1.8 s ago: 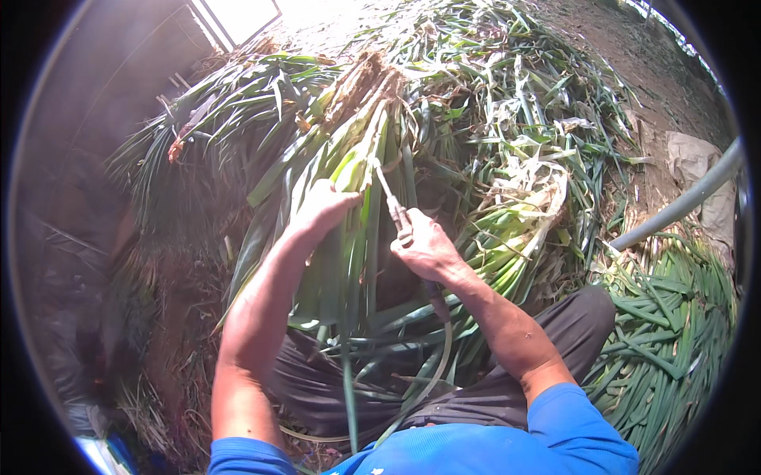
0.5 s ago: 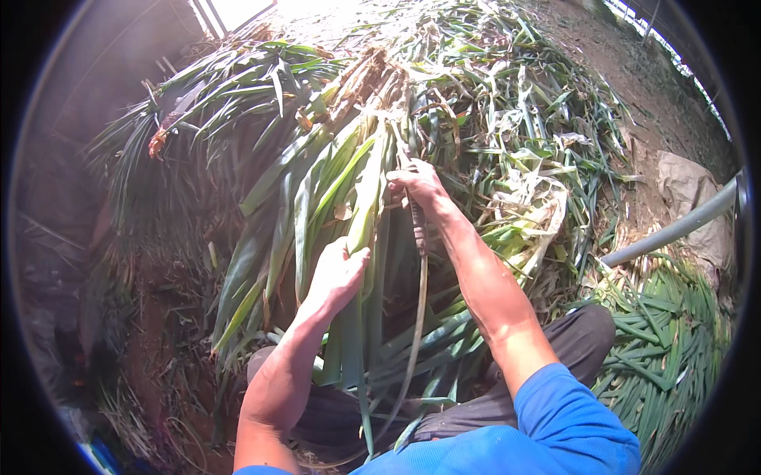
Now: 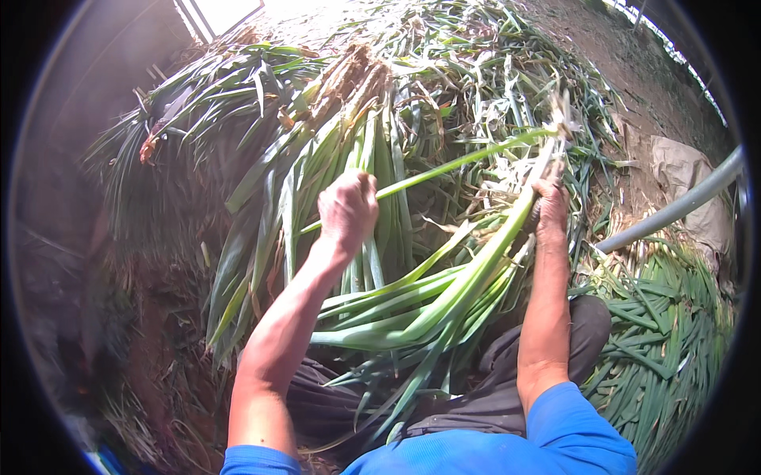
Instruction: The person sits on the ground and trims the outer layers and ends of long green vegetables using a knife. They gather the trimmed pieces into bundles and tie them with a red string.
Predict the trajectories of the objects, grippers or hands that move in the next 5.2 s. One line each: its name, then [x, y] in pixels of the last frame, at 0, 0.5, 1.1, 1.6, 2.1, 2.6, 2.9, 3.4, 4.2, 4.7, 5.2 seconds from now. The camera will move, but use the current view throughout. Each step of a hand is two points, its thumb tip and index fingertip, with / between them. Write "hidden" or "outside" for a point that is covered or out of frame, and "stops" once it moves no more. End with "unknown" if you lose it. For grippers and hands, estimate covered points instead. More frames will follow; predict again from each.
metal air gun with hose: [548, 188] [515, 219] [430, 217] [398, 251] [387, 192] [382, 149] [383, 179] [459, 127] [430, 214] [396, 263] [384, 204]
bunch of green onions: [490, 255] [480, 283] hidden hidden hidden hidden hidden hidden hidden hidden hidden
bunch of green onions: hidden [324, 147] [348, 177] [358, 233] [346, 227] [352, 222] [362, 226] [430, 209] [489, 255] stops
bunch of green onions: hidden hidden hidden hidden hidden hidden hidden [350, 193] [349, 196] [353, 238] [355, 234]
left hand: [373, 180]/[365, 189] [333, 151]/[326, 142] [354, 179]/[344, 182] [363, 241]/[358, 238] [355, 239]/[352, 236] [359, 241]/[356, 241] [337, 201]/[336, 233] [365, 208]/[343, 207] [356, 199]/[354, 201] [363, 237]/[365, 254] [362, 243]/[369, 262]
right hand: [536, 183]/[534, 176] [500, 217]/[508, 219] [425, 245]/[431, 233] [402, 269]/[408, 258] [384, 208]/[391, 203] [369, 159]/[384, 159] [360, 186]/[371, 186] [441, 149]/[444, 140] [426, 239]/[433, 228] [398, 284]/[404, 274] [380, 215]/[389, 215]

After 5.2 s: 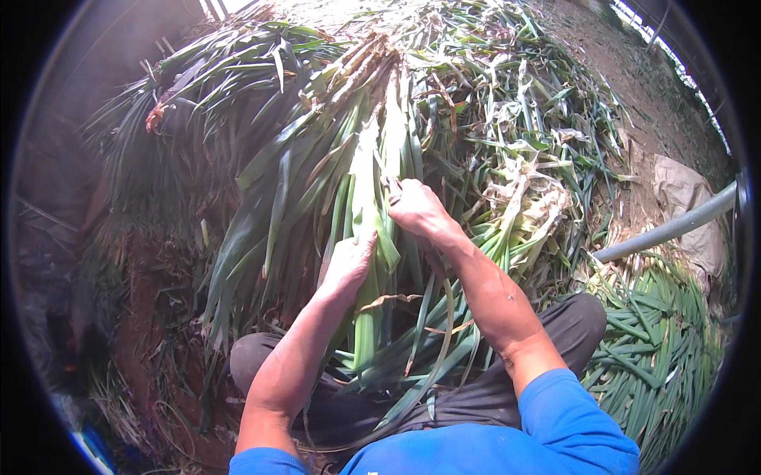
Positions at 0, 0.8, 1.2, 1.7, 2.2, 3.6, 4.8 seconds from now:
metal air gun with hose: [396, 192] [412, 178] [536, 204] [488, 220] [471, 290] [397, 175] [429, 239]
bunch of green onions: [366, 220] [381, 219] [493, 235] [464, 266] hidden hidden hidden
bunch of green onions: hidden hidden [358, 149] [360, 153] [315, 85] [378, 219] [393, 231]
left hand: [374, 230]/[378, 250] [396, 241]/[395, 252] [411, 159]/[385, 154] [374, 161]/[373, 162] [315, 67]/[320, 78] [386, 229]/[388, 239] [396, 224]/[394, 229]
right hand: [392, 202]/[399, 204] [391, 193]/[400, 188] [518, 200]/[521, 200] [471, 228]/[481, 226] [460, 283]/[461, 278] [395, 179]/[400, 182] [430, 257]/[435, 250]

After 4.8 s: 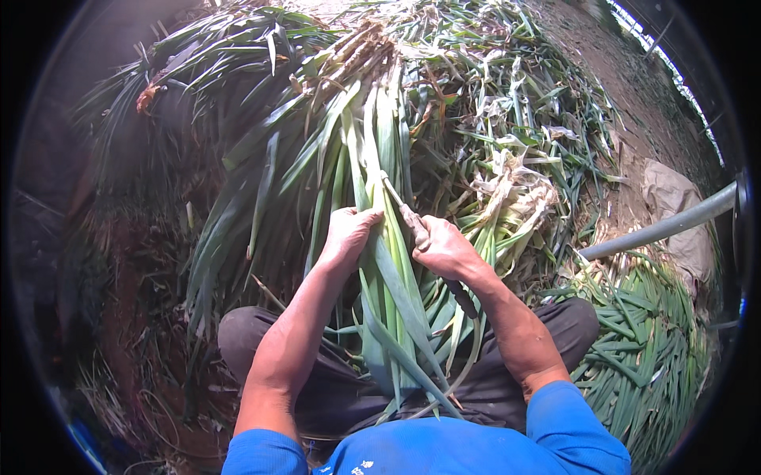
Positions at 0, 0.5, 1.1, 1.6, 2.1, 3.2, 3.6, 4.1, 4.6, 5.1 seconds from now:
metal air gun with hose: [415, 226] [396, 143] [538, 173] [479, 201] [453, 206] [396, 196] [393, 156] [401, 177] [520, 224] [417, 267]
bunch of green onions: [378, 214] [375, 195] [500, 214] [504, 202] [504, 202] hidden hidden hidden hidden hidden
bunch of green onions: [395, 152] [395, 152] [395, 152] [376, 140] [364, 137] [364, 232] [365, 232] [380, 232] [379, 235] [372, 237]
left hand: [382, 210]/[380, 214] [383, 216]/[384, 222] [379, 160]/[381, 181] [387, 119]/[374, 110] [367, 116]/[362, 118] [369, 261]/[364, 223] [369, 267]/[365, 226] [400, 266]/[385, 228] [388, 228]/[392, 229] [379, 230]/[386, 229]
right hand: [416, 244]/[421, 237] [393, 150]/[400, 151] [523, 172]/[528, 168] [463, 206]/[474, 207] [438, 216]/[451, 215] [395, 211]/[401, 207] [388, 163]/[398, 163] [385, 182]/[388, 170] [505, 219]/[513, 215] [419, 289]/[425, 278]

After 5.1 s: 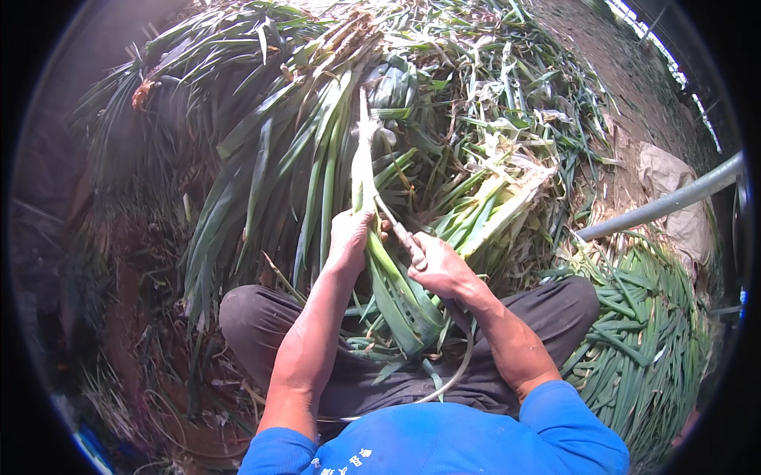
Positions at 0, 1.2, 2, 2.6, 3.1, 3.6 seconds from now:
metal air gun with hose: [410, 245] [418, 165] [459, 200] [426, 200] [396, 225] [393, 223]
bunch of green onions: [366, 220] [399, 209] [476, 227] stops
bunch of green onions: hidden [273, 105] [272, 107] [286, 80] [356, 209] [363, 213]
left hand: [372, 210]/[379, 210] [407, 235]/[409, 240] [267, 120]/[263, 103] [285, 99]/[271, 85] [367, 202]/[360, 202] [376, 207]/[345, 179]
right hand: [413, 266]/[419, 256] [400, 169]/[404, 168] [443, 209]/[451, 204] [415, 218]/[414, 205] [398, 251]/[400, 230] [394, 241]/[397, 232]

